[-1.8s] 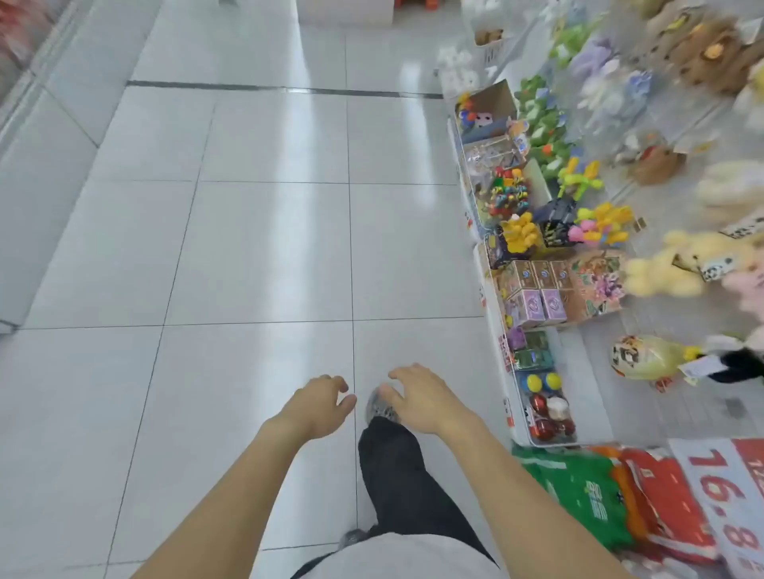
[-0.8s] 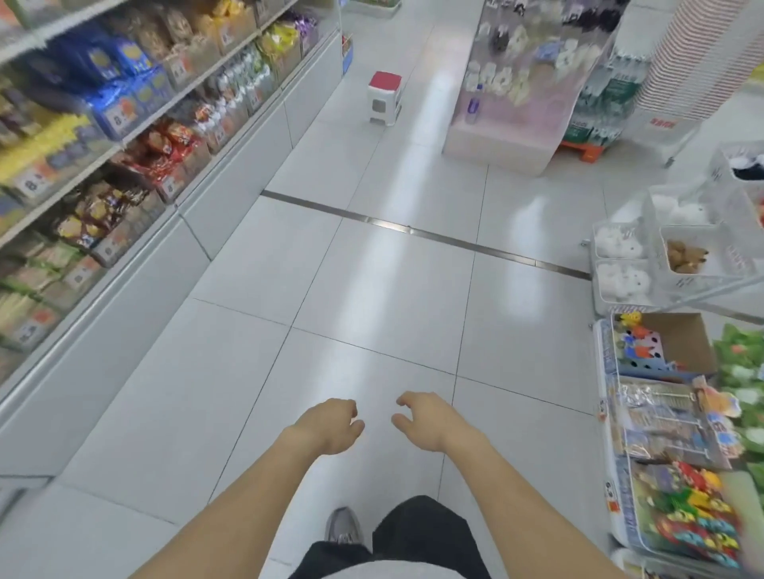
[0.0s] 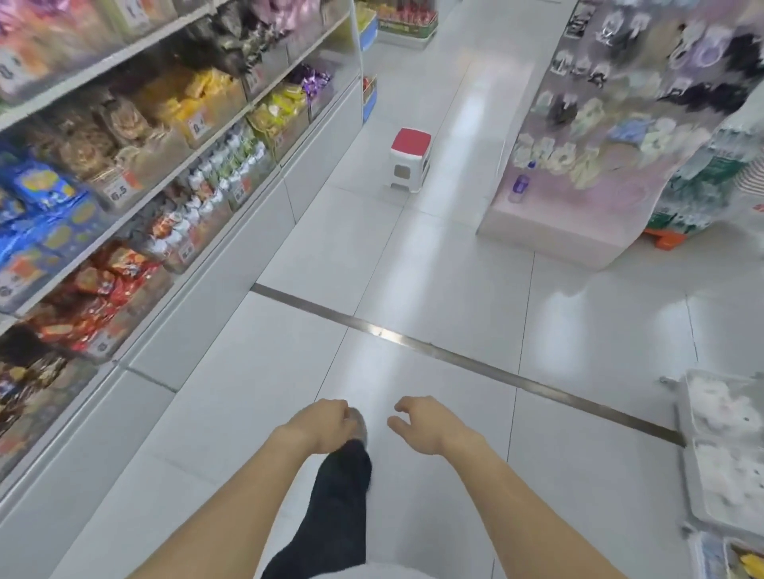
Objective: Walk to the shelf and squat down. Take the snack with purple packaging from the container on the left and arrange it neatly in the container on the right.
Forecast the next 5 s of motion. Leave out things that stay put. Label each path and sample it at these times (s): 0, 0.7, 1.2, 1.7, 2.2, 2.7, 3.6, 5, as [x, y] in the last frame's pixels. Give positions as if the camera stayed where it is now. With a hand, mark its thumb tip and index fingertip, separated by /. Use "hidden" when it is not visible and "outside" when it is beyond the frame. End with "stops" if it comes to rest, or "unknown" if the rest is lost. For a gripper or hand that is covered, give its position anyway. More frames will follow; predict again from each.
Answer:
purple snack packet: hidden hidden hidden hidden hidden hidden [320, 72] [331, 54]
purple snack packet: hidden hidden hidden hidden hidden hidden [324, 73] [332, 51]
left hand: [353, 420]/[345, 420] [381, 172]/[375, 181] [378, 89]/[374, 99] [351, 35]/[347, 45] [325, 16]/[322, 23] [325, 39]/[323, 43] [322, 74]/[318, 71] [331, 54]/[331, 59]
right hand: [392, 416]/[399, 405] [398, 165]/[401, 180] [389, 89]/[393, 103] [365, 32]/[368, 41] [337, 13]/[337, 22] [333, 29]/[334, 30] [324, 74]/[322, 72] [336, 51]/[330, 56]

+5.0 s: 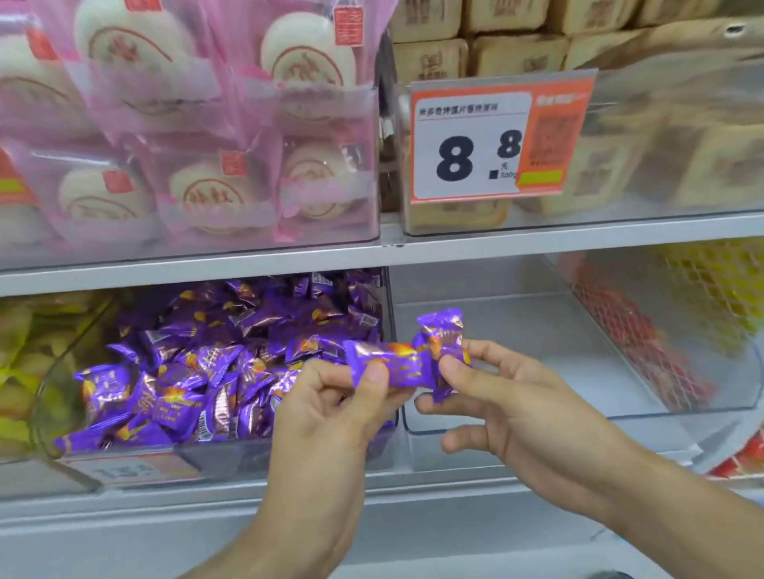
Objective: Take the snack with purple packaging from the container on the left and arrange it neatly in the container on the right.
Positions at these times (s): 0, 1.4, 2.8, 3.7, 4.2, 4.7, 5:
purple snack packet: [389, 363] [428, 412] [454, 384] [417, 301] stops
purple snack packet: [444, 346] [470, 376] [436, 340] [419, 308] stops
left hand: [391, 361]/[368, 383] [416, 375]/[440, 388] [431, 377]/[410, 342] [422, 420]/[398, 333] stops
right hand: [442, 366]/[423, 353] [469, 383]/[453, 364] [446, 379]/[443, 330] [413, 325]/[426, 281] [408, 319]/[430, 289] [413, 323]/[427, 299] [409, 322]/[424, 300]

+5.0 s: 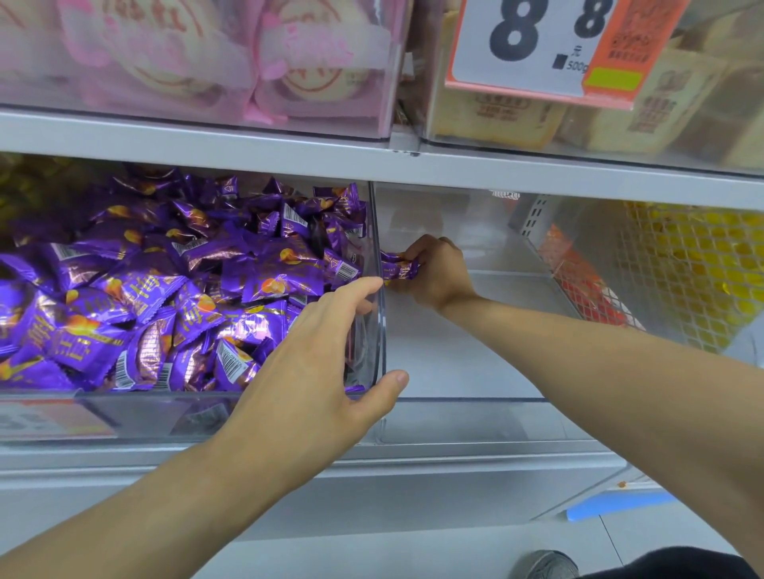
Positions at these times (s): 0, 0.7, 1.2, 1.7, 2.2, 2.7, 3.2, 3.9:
purple snack packet: hidden [294, 272] [278, 271] [348, 267] [416, 272] [368, 322] [405, 297] [371, 292]
purple snack packet: hidden hidden hidden [259, 329] [285, 295] [314, 347] [315, 328] [335, 306]
left hand: [411, 386]/[393, 280] [286, 292]/[284, 246] [241, 267]/[278, 249] [271, 335]/[268, 304] [314, 273]/[298, 283] [304, 308]/[346, 330] [314, 300]/[333, 310] [301, 283]/[314, 300]
right hand: [389, 285]/[408, 262] [403, 246]/[403, 236] [282, 296]/[290, 254] [350, 285]/[357, 266] [409, 262]/[396, 281] [365, 328]/[358, 287] [393, 307]/[394, 252] [386, 313]/[377, 286]

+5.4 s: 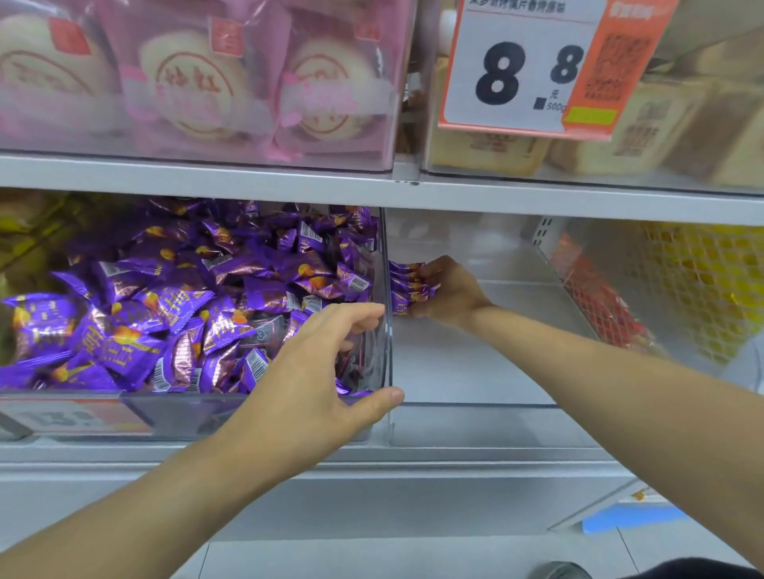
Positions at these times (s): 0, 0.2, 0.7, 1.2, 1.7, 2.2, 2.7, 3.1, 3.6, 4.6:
purple snack packet: hidden hidden hidden hidden hidden [260, 356] [234, 323] [220, 317] [229, 318] [308, 327]
purple snack packet: hidden hidden hidden hidden hidden [310, 334] [302, 351] [296, 354] [329, 309] [375, 299]
left hand: [400, 396]/[388, 309] [401, 397]/[390, 308] [401, 394]/[390, 308] [399, 392]/[388, 312] [292, 361]/[284, 304] [265, 362]/[252, 351] [203, 319]/[233, 324] [191, 304]/[233, 332] [239, 315]/[256, 335] [293, 290]/[338, 329]
right hand: [409, 308]/[419, 276] [402, 315]/[420, 284] [397, 311]/[416, 286] [402, 301]/[424, 283] [361, 307]/[358, 303] [304, 347]/[281, 297] [300, 344]/[288, 310] [300, 347]/[308, 322] [317, 340]/[321, 300] [388, 316]/[371, 296]

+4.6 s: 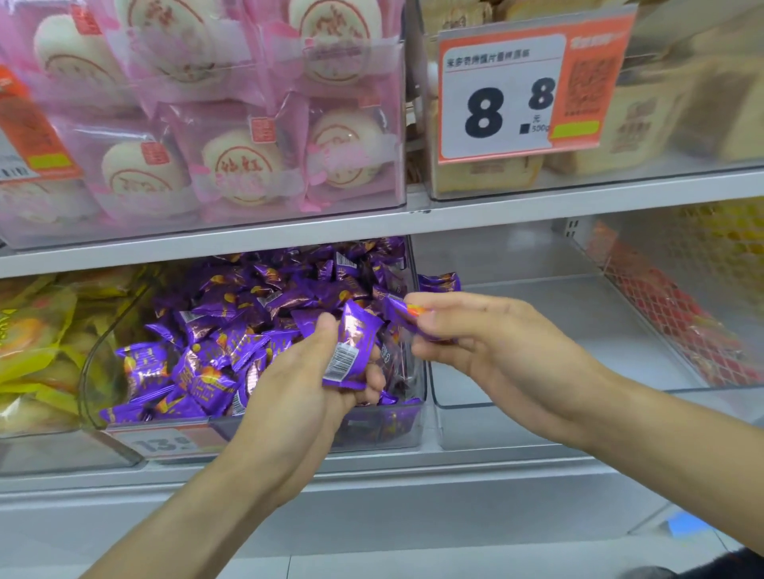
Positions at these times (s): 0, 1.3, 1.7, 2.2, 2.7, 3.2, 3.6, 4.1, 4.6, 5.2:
purple snack packet: [352, 346] [361, 343] [370, 333] [389, 337] [485, 301] [445, 320] [449, 321] [447, 320] [448, 320] hidden
purple snack packet: [406, 315] [389, 328] [388, 328] [406, 333] [490, 312] [447, 334] [449, 334] [450, 333] [449, 335] [448, 342]
left hand: [335, 316]/[378, 345] [359, 340]/[384, 327] [371, 326]/[372, 304] [385, 325]/[378, 308] [462, 426]/[429, 329] [455, 412]/[428, 327] [454, 411]/[428, 327] [454, 411]/[428, 327] [452, 413]/[427, 326] [326, 329]/[317, 293]
right hand: [419, 329]/[403, 312] [390, 370]/[392, 340] [389, 376]/[401, 335] [392, 370]/[399, 323] [486, 325]/[481, 299] [445, 348]/[444, 319] [443, 352]/[468, 305] [441, 353]/[465, 307] [451, 355]/[469, 309] [401, 310]/[405, 306]

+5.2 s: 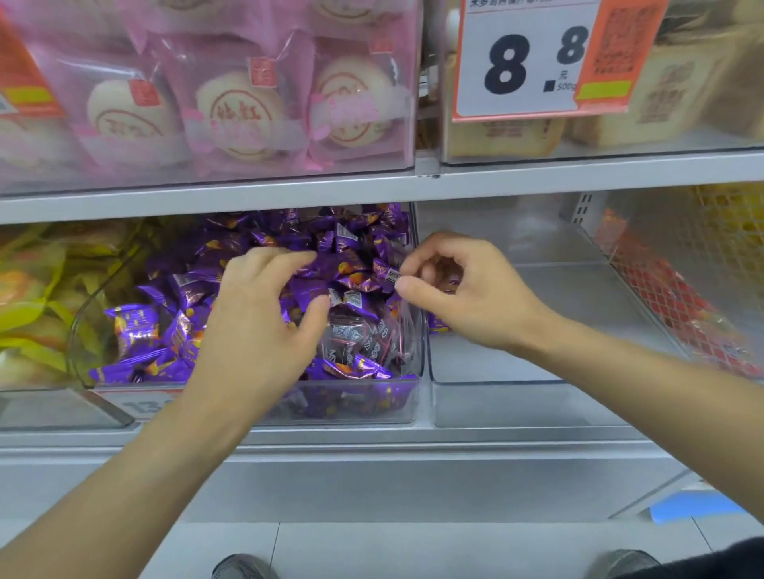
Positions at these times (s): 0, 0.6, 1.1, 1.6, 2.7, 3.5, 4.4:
purple snack packet: [308, 294] [296, 276] [299, 332] [378, 351] [462, 342] [519, 270] [455, 321]
purple snack packet: hidden [361, 284] [318, 278] [423, 301] [487, 370] [524, 287] [454, 337]
left hand: [324, 299]/[316, 262] [252, 270]/[266, 286] [269, 302]/[307, 326] [390, 369]/[384, 330] [452, 363]/[464, 328] [457, 388]/[440, 308] [448, 384]/[434, 301]
right hand: [402, 284]/[407, 280] [383, 294]/[368, 278] [371, 269]/[356, 264] [460, 338]/[468, 315] [486, 429]/[465, 345] [512, 308]/[512, 265] [457, 347]/[456, 310]

